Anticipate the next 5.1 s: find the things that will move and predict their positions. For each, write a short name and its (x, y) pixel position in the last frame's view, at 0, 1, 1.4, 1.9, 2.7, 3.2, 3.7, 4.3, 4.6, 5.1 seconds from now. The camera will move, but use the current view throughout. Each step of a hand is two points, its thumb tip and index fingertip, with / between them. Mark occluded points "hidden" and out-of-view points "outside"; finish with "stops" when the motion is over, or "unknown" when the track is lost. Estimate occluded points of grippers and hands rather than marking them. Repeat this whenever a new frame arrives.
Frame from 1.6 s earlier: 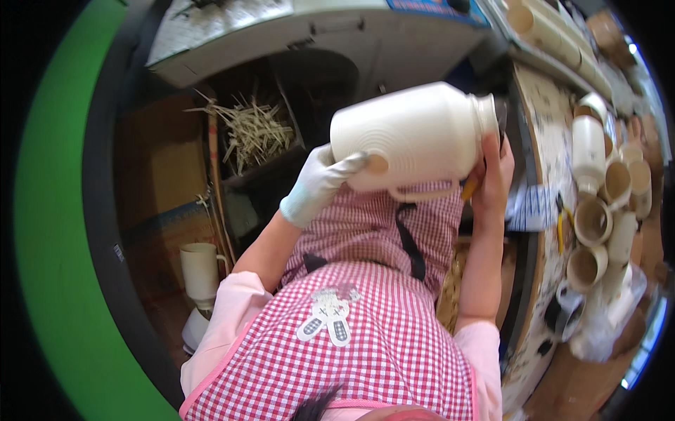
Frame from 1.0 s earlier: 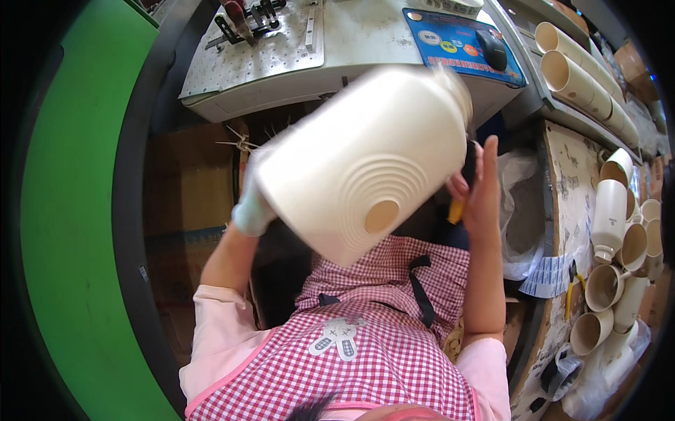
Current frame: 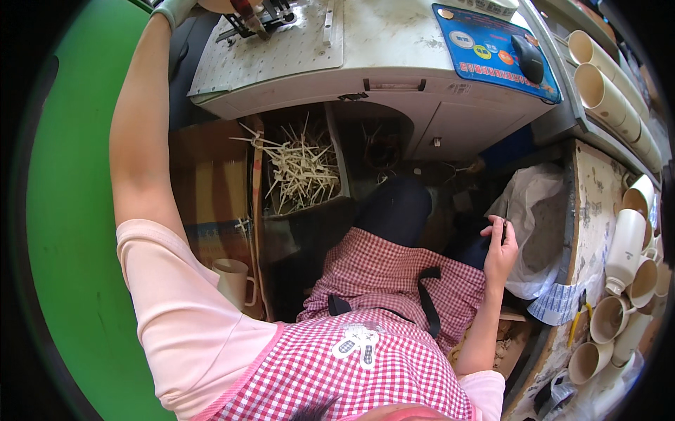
cream plastic thermos shell with handle: (224, 5) outside outside (218, 3) outside outside stops
cream plastic thermos shell with handle: (231, 282) (231, 282) (231, 282) (231, 282) (234, 283) (409, 289) (425, 329) (377, 291) (348, 250) (347, 262)
yellow-handled trimming knife: (504, 232) (513, 239) (498, 241) (498, 244) (485, 295) (467, 291) (475, 272) (412, 265) (416, 275) (408, 317)
left hand: outside (214, 24)/(198, 24) outside (208, 10)/(205, 9) (232, 268)/(232, 255) (339, 312)/(342, 304) (403, 295)/(411, 267) (364, 297)/(371, 276) (387, 302)/(390, 289) (376, 305)/(376, 297)
right hand: (499, 219)/(491, 218) (506, 230)/(506, 226) (490, 230)/(491, 227) (492, 231)/(495, 228) (498, 265)/(501, 240) (476, 272)/(474, 237) (487, 265)/(478, 252) (414, 277)/(430, 266) (406, 275)/(417, 288) (388, 303)/(396, 325)

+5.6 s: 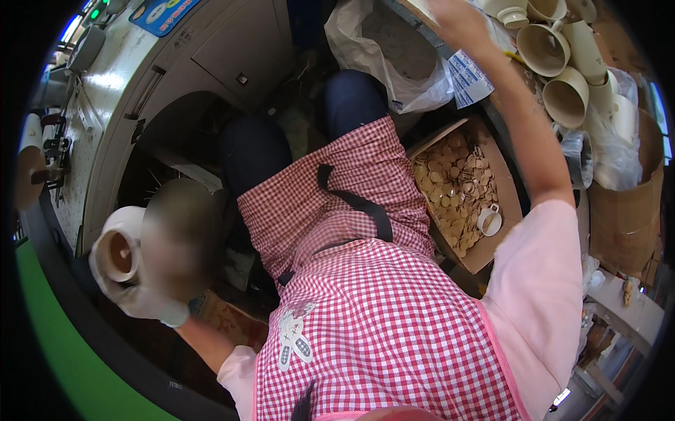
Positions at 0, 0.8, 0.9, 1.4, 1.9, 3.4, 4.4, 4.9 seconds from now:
cream plastic thermos shell with handle: (127, 247) (177, 84) (153, 71) (193, 206) (202, 216) (268, 129) (253, 78) (249, 67)
yellow-handled trimming knife: (404, 117) (470, 11) stops
translucent white sealing ring: hidden hidden hidden (363, 49) (240, 214) hidden hidden hidden
left hand: (131, 242)/(99, 249) (145, 214)/(115, 222) (158, 211)/(117, 213) (252, 209)/(150, 179) (279, 219)/(193, 183) (266, 169)/(273, 132) (271, 161)/(286, 135) (263, 146)/(286, 127)
right hand: (425, 9)/(428, 3) (396, 49)/(399, 51) (402, 55)/(405, 55) (373, 71)/(365, 65) (270, 215)/(231, 217) (44, 139)/(61, 96) unknown

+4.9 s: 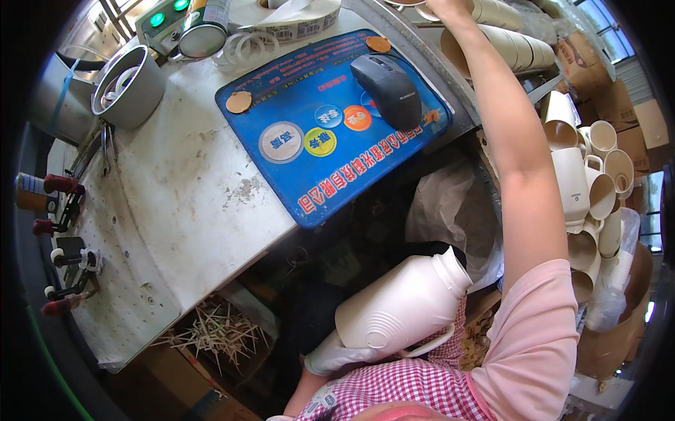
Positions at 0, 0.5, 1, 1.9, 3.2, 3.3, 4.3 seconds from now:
cream plastic thermos shell with handle: (401, 304) (401, 303) (401, 303) (389, 315) (395, 355) (397, 355) (387, 347)
small tan round disc: hidden hidden hidden hidden (464, 329) (453, 342) (406, 375)
left hand: (375, 353)/(382, 319) (373, 349)/(378, 319) (375, 350)/(380, 323) (365, 362)/(360, 333) (382, 382)/(380, 356) (384, 383)/(381, 357) (391, 377)/(384, 358)
right hand: outside outside outside (513, 295)/(510, 293) (470, 336)/(466, 325) (462, 348)/(456, 337) (409, 373)/(417, 371)

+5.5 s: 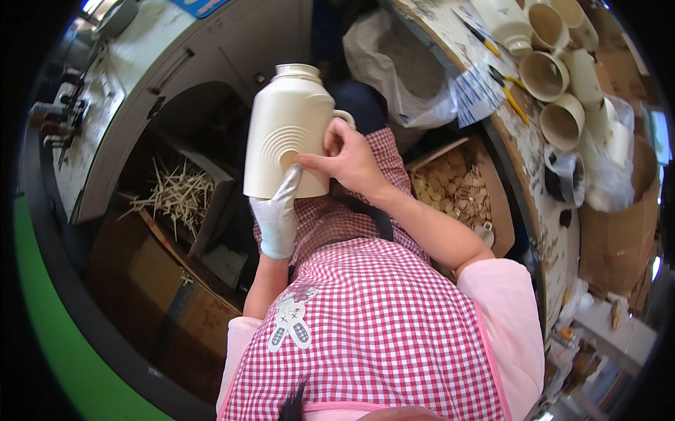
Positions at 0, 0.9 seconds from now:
yellow-handled trimming knife: (480, 36) (446, 62)
small tan round disc: (289, 160) (292, 141)
left hand: (293, 170)/(278, 151) (278, 157)/(283, 141)
right hand: (298, 160)/(328, 146) (441, 28)/(425, 36)

